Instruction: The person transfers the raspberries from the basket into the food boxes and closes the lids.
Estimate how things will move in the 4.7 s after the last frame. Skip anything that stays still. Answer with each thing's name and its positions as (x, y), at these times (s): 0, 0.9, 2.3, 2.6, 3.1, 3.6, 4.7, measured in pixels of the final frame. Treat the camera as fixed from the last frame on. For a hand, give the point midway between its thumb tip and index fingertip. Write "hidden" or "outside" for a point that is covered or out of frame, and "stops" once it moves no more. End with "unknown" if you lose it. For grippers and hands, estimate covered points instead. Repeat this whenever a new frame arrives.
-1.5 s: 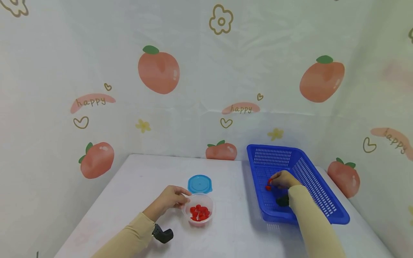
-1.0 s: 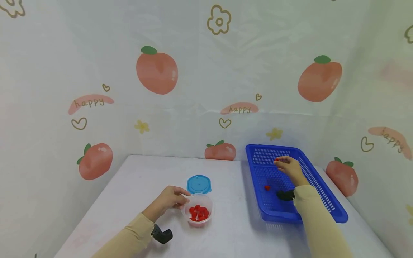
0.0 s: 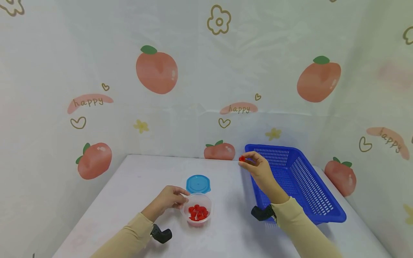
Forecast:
red raspberry: (242, 159) (208, 199) hidden hidden hidden hidden hidden
right hand: (239, 161) (205, 201) (202, 205) (207, 197) (242, 157) (262, 159) (266, 190)

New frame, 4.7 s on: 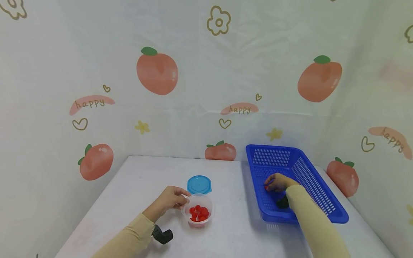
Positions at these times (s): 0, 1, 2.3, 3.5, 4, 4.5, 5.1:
red raspberry: (267, 188) (265, 167) (219, 188) (208, 203) (207, 205) hidden hidden
right hand: (267, 190) (262, 170) (215, 190) (203, 206) stops

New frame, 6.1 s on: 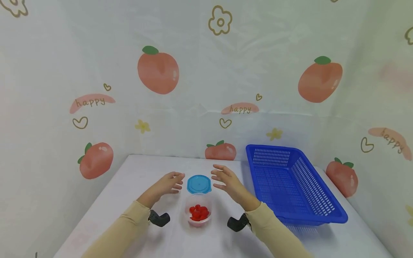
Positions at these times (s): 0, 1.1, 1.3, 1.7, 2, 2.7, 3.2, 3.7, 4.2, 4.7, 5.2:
round blue plastic lid: (199, 184) (199, 184) (199, 184) (199, 183) (198, 182) (198, 176) (198, 169) (200, 177) (199, 180) (200, 182) (199, 185)
right hand: (211, 170) (210, 176) (210, 178) (209, 179) (209, 178) (206, 177) (208, 171) (211, 175) (209, 184) stops

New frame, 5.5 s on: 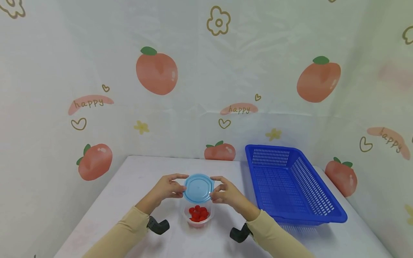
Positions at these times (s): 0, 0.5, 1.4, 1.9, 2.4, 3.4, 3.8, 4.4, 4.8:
round blue plastic lid: (199, 188) (198, 194) (198, 202) (198, 205) stops
left hand: (184, 184) (184, 188) (185, 197) (186, 201) stops
right hand: (208, 187) (208, 192) (207, 201) stops

